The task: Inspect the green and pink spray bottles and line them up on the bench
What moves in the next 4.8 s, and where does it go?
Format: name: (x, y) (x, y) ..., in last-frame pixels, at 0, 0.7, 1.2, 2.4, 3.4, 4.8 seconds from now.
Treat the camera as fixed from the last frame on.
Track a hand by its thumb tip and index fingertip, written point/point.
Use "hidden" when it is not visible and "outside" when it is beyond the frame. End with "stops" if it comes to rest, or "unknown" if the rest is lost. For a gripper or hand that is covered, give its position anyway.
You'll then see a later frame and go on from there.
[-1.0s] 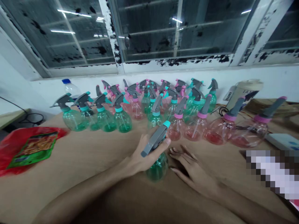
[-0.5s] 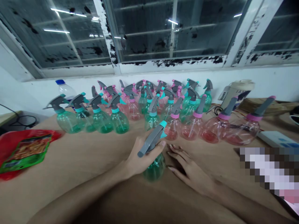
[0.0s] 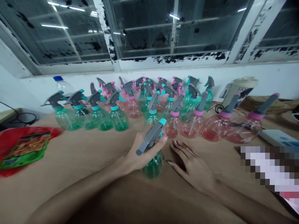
left hand: (166, 139)/(163, 139) (166, 141)/(162, 138) (168, 145)/(164, 135) (169, 147)/(166, 134) unknown

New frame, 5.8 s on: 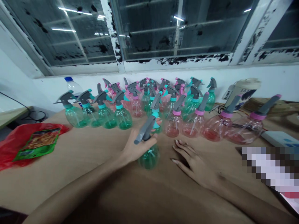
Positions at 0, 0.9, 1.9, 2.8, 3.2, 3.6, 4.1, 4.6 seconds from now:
green spray bottle: (156, 112) (156, 112) (157, 117) (155, 149) stops

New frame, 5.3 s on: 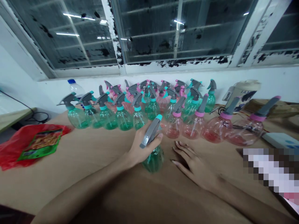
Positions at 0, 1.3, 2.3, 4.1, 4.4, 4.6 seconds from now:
left hand: (161, 135)/(162, 128) (163, 136)/(162, 127) (164, 136)/(160, 135) unknown

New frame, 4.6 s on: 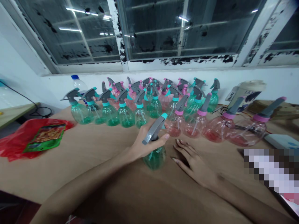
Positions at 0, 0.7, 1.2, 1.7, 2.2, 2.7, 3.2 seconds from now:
green spray bottle: (155, 146) (157, 146) (156, 139) (158, 116) (159, 113) stops
pink spray bottle: (178, 119) (178, 119) (178, 119) (178, 119) (178, 119) (177, 120) (160, 152)
left hand: (167, 135)/(166, 128) (166, 137)/(166, 120) (156, 135)/(152, 130) (159, 111)/(156, 109) (158, 121)/(154, 115) (183, 123)/(168, 115) (164, 161)/(151, 149)
right hand: (176, 161)/(174, 147) (176, 160)/(173, 146) (176, 159)/(173, 146) (175, 159)/(173, 146) (175, 159)/(173, 146) (177, 157)/(175, 146) (183, 154)/(179, 147)

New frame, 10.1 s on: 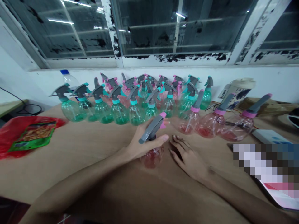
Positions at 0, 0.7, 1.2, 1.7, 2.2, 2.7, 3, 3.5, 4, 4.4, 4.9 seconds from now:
pink spray bottle: hidden (152, 139) (172, 113) (170, 112) stops
pink spray bottle: (192, 116) (192, 116) (192, 116) (192, 116) (192, 116) (193, 113) (192, 122) (154, 146) (153, 147) (154, 145) (158, 142)
right hand: (174, 152)/(170, 142) (174, 150)/(171, 141) (176, 154)/(173, 151) (174, 154)/(171, 149) (183, 153)/(180, 145) (219, 165)/(222, 151) (214, 159)/(217, 149) (189, 147)/(188, 139) (183, 147)/(182, 140) (182, 147)/(180, 140) (184, 145)/(182, 141)

